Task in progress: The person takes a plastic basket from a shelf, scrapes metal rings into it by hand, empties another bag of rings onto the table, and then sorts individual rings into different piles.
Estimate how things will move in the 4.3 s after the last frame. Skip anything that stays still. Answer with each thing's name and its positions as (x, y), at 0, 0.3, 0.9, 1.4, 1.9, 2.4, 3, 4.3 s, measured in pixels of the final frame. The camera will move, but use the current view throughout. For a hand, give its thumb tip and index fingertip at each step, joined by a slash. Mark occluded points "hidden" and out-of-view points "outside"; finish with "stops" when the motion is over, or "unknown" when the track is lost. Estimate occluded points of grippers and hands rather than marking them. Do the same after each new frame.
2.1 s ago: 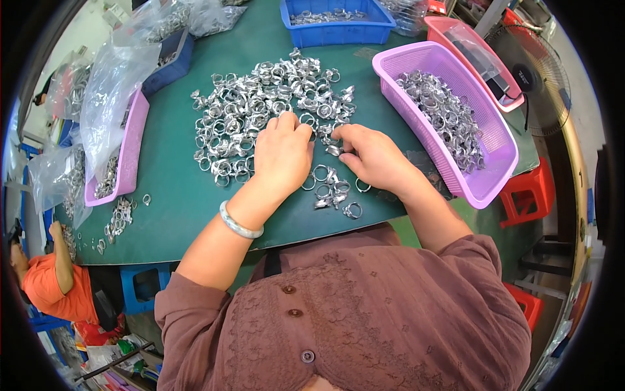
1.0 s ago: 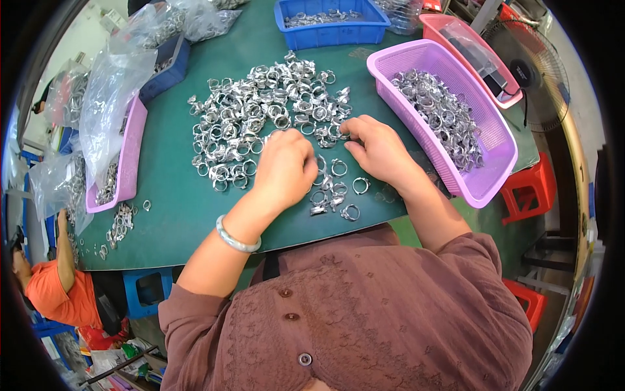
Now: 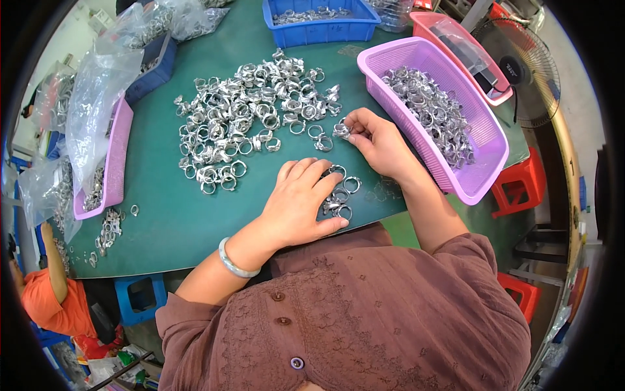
silver metal ring: (341, 130) (344, 136) (346, 150) hidden hidden hidden hidden hidden
silver metal ring: (297, 126) (297, 126) (297, 126) (297, 128) (327, 145) hidden hidden hidden
silver metal ring: hidden hidden hidden hidden (313, 122) (313, 122) (330, 144) hidden
silver metal ring: hidden hidden hidden hidden (332, 93) (332, 93) (332, 93) (330, 109)
left hand: (340, 220)/(339, 176) (339, 220)/(339, 177) (337, 214)/(332, 179) (328, 200)/(313, 165) (332, 202)/(311, 147) (332, 206)/(321, 154) (334, 208)/(320, 152) (341, 209)/(336, 153)
right hand: (351, 137)/(349, 127) (356, 140)/(346, 135) (333, 155)/(332, 134) (310, 153)/(304, 132) (324, 166)/(321, 154) (331, 123)/(325, 110) (341, 152)/(328, 136) (328, 116)/(333, 102)

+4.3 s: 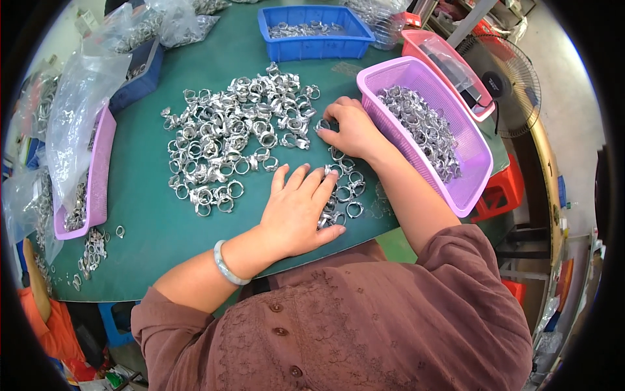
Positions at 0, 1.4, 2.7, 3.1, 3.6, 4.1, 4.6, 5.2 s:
silver metal ring: (323, 126) (341, 143) hidden hidden hidden hidden hidden hidden
silver metal ring: (303, 143) (303, 143) (307, 131) hidden hidden hidden hidden hidden
silver metal ring: (289, 140) (289, 140) (289, 140) (289, 140) (321, 149) hidden hidden hidden
left hand: (339, 226)/(333, 172) (335, 227)/(331, 173) (333, 226)/(330, 173) (333, 227)/(330, 173) (333, 231)/(332, 178) (333, 229)/(326, 186) (333, 228)/(327, 186) unknown
right hand: (321, 133)/(326, 119) (326, 152)/(328, 128) (317, 138)/(310, 122) (292, 147)/(293, 122) (334, 166)/(329, 151) (315, 127)/(300, 118) (353, 145)/(337, 146) (320, 112)/(314, 88)

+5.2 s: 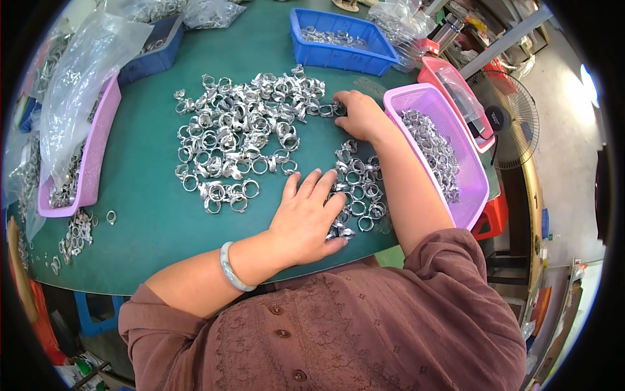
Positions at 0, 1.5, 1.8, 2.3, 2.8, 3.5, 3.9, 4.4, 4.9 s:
silver metal ring: (338, 109) (337, 128) (337, 128) hidden hidden hidden hidden hidden hidden
silver metal ring: hidden (322, 94) (322, 103) (343, 151) hidden hidden hidden hidden hidden
silver metal ring: hidden hidden (281, 156) (281, 156) (281, 156) (287, 173) (320, 169) hidden hidden
silver metal ring: hidden hidden hidden hidden (290, 142) (290, 142) (290, 142) (297, 150) (333, 163)
right hand: (337, 122)/(335, 98) (329, 101)/(331, 92) (330, 107)/(333, 104) (356, 155)/(355, 149) (354, 160)/(347, 149) (302, 177)/(299, 166) (320, 169)/(324, 162) (306, 147)/(307, 142) (344, 155)/(338, 153)

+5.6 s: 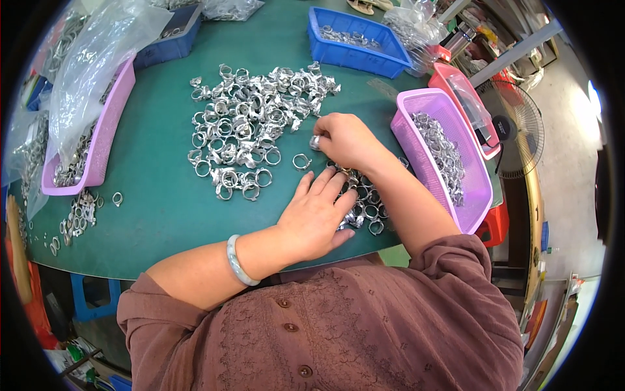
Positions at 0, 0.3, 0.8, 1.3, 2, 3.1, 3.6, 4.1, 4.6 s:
silver metal ring: (315, 143) (339, 151) hidden hidden hidden hidden hidden hidden hidden
silver metal ring: (301, 161) (301, 161) (317, 146) hidden hidden hidden hidden hidden hidden
silver metal ring: hidden hidden (314, 108) (314, 112) (319, 124) (322, 123) hidden hidden hidden
left hand: (346, 231)/(354, 192) (346, 230)/(354, 192) (352, 215)/(341, 174) (360, 209)/(352, 160) (349, 198)/(342, 158) (351, 171)/(333, 131) (357, 156)/(336, 119) (354, 147)/(338, 129) (368, 148)/(350, 124)
right hand: (321, 140)/(319, 133) (356, 142)/(339, 135) (325, 144)/(321, 137) (311, 120)/(309, 106) (334, 140)/(329, 130) (330, 122)/(324, 114) (333, 107)/(330, 95) (324, 113)/(325, 104) (334, 96)/(330, 75)

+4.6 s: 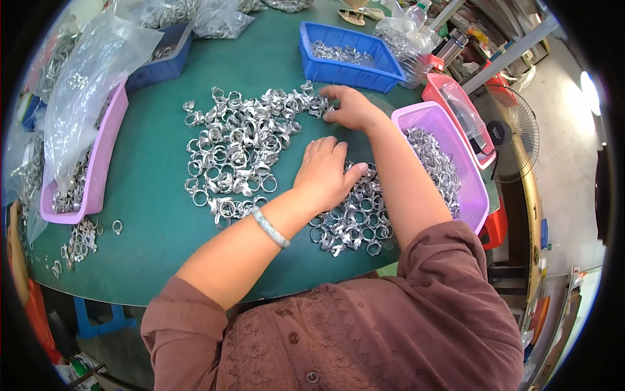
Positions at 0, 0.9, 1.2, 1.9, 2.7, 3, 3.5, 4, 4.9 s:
silver metal ring: (328, 108) (332, 115) (339, 130) hidden hidden hidden hidden hidden hidden
silver metal ring: hidden hidden (324, 109) (319, 106) (330, 107) (333, 130) hidden hidden hidden
silver metal ring: hidden hidden hidden hidden (313, 111) (313, 111) (331, 129) hidden hidden
right hand: (327, 114)/(321, 92) (336, 121)/(333, 100) (347, 132)/(339, 125) (315, 107)/(321, 102) (329, 118)/(326, 105) (321, 125)/(327, 115) (333, 133)/(335, 123) (318, 96)/(307, 83) (307, 107)/(305, 93)

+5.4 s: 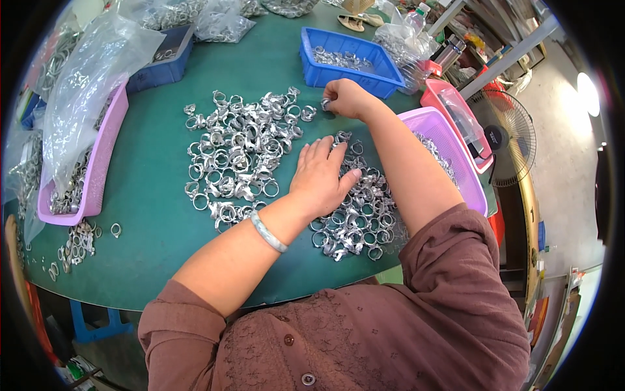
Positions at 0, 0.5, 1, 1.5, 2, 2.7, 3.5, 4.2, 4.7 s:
silver metal ring: (293, 94) (293, 94) (295, 95) (305, 106) (337, 133) hidden hidden hidden hidden
silver metal ring: hidden hidden hidden hidden hidden hidden (274, 112) (280, 112) (324, 125)
right hand: (328, 109)/(324, 103) (307, 121)/(305, 110) (290, 106)/(285, 91) (312, 120)/(318, 106) (326, 135)/(329, 131) (325, 140)/(324, 127) (312, 144)/(313, 125) (279, 123)/(281, 107) (331, 137)/(320, 133)

